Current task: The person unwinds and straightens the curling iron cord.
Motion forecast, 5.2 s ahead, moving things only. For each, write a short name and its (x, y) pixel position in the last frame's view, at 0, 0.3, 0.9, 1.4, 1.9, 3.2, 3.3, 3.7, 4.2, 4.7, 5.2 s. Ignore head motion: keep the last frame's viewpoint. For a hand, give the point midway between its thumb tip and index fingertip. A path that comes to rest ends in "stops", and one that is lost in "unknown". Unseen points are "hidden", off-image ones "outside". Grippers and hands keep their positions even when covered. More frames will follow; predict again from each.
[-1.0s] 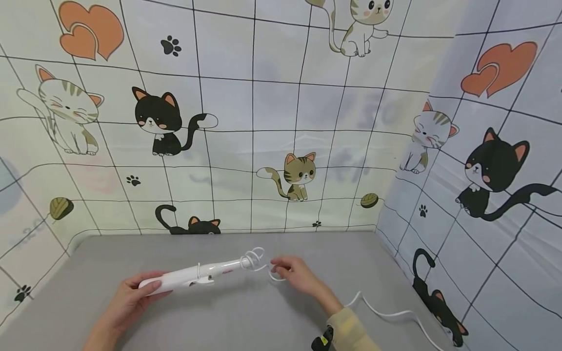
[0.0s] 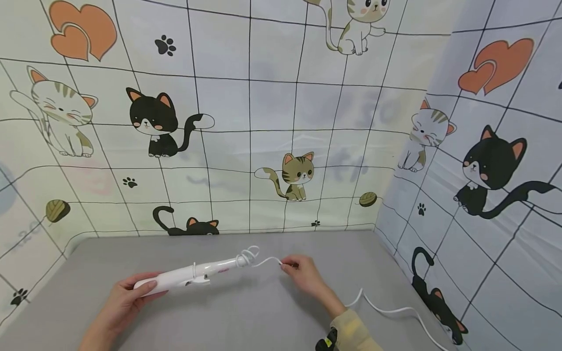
white curling iron: (190, 275) (185, 276) (188, 274) (191, 273) (191, 274) (181, 275) (180, 275) (176, 273) (175, 274) stops
white power cord: (314, 290) (316, 280) (318, 281) (310, 284) (306, 282) (320, 265) (322, 265) (317, 274) (308, 277) stops
left hand: (161, 279) (155, 281) (159, 280) (162, 278) (161, 279) (150, 282) (148, 283) (144, 281) stops
right hand: (284, 266) (296, 253) (303, 256) (286, 252) (263, 256) (309, 238) (314, 237) (311, 249) (302, 248) (276, 241) (267, 247)

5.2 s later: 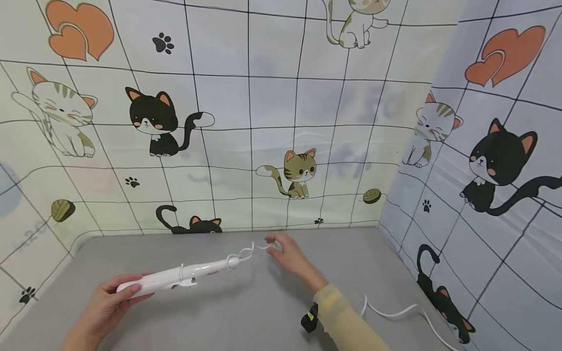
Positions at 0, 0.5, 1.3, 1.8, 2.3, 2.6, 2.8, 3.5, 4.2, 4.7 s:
white curling iron: (177, 276) (173, 277) (165, 271) (165, 270) (167, 271) (169, 272) (169, 273) (170, 276) (164, 275) (160, 280)
white power cord: (307, 275) (314, 270) (319, 273) (320, 277) (321, 278) (318, 266) (318, 266) (318, 264) (319, 261) (323, 257)
left hand: (145, 281) (142, 283) (131, 284) (130, 281) (133, 282) (135, 282) (136, 282) (135, 285) (126, 282) (121, 287)
right hand: (269, 245) (280, 249) (300, 231) (302, 237) (295, 239) (286, 233) (278, 233) (253, 274) (269, 257) (278, 243)

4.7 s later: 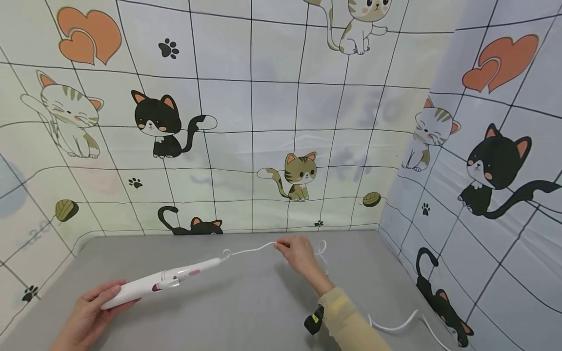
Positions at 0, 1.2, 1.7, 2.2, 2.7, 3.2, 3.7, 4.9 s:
white curling iron: (162, 280) (132, 286) (120, 297) (121, 297) (125, 295) (125, 295) (120, 298) (120, 298)
white power cord: (322, 258) (310, 259) (300, 260) (296, 267) (303, 274) stops
left hand: (123, 286) (94, 293) (83, 304) (95, 301) (87, 298) (86, 302) (86, 294) (149, 294)
right hand: (278, 244) (262, 244) (251, 246) (245, 249) (271, 241) (327, 258) (367, 285) (392, 328)

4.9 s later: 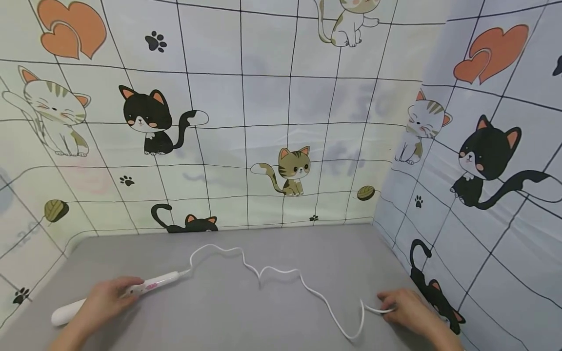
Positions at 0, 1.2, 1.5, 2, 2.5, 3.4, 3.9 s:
white curling iron: (122, 294) (122, 294) (122, 294) (122, 294) (122, 294) (109, 298) (108, 298)
white power cord: (299, 272) (287, 268) (287, 267) (286, 268) (286, 268) (291, 273) (299, 281)
left hand: (143, 293) (133, 294) (133, 294) (153, 280) (177, 273) (167, 275) (166, 275)
right hand: (386, 319) (347, 273) (350, 276) (333, 255) (263, 257) (267, 269) (264, 294)

